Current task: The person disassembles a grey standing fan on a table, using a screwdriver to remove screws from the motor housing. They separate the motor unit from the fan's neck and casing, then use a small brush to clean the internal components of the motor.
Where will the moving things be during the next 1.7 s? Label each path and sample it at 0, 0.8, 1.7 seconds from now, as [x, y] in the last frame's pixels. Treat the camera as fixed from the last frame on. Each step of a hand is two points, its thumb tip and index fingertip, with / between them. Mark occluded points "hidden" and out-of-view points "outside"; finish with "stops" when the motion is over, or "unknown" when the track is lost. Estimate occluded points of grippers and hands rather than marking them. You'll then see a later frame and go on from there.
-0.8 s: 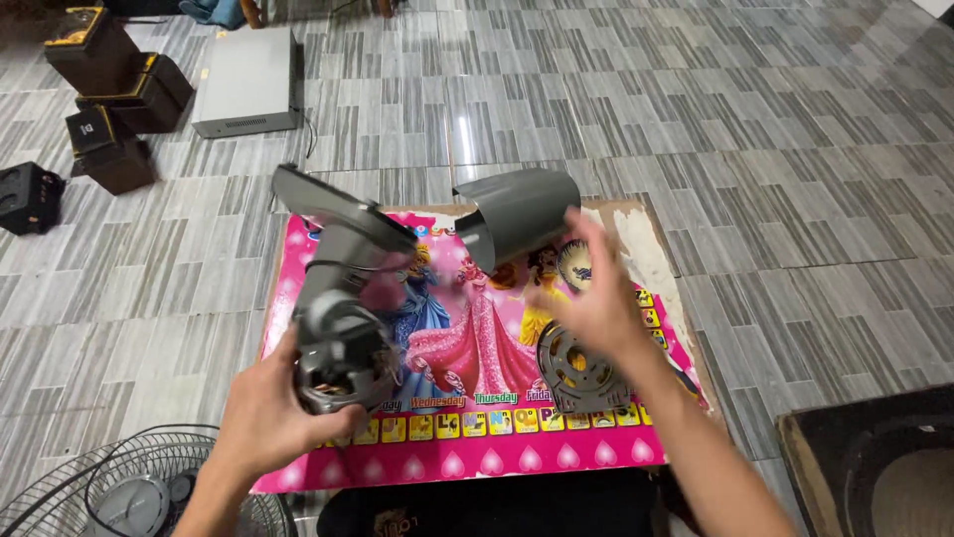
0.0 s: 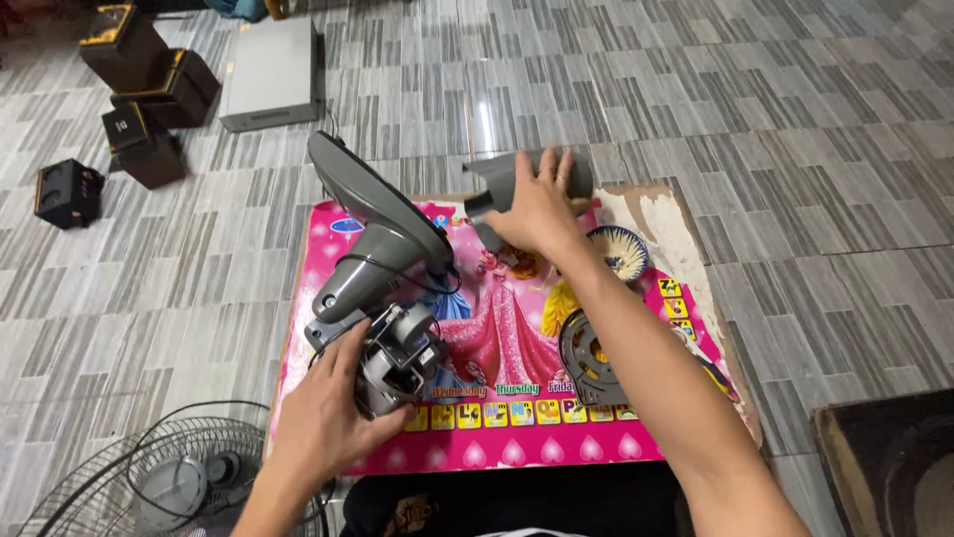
grey plastic motor cover: [525, 197] [555, 342] [536, 387]
left hand: [401, 414]/[362, 322] [464, 386]/[522, 356] [458, 386]/[506, 358]
right hand: [496, 223]/[523, 156] [626, 361]/[599, 297] [605, 386]/[589, 326]

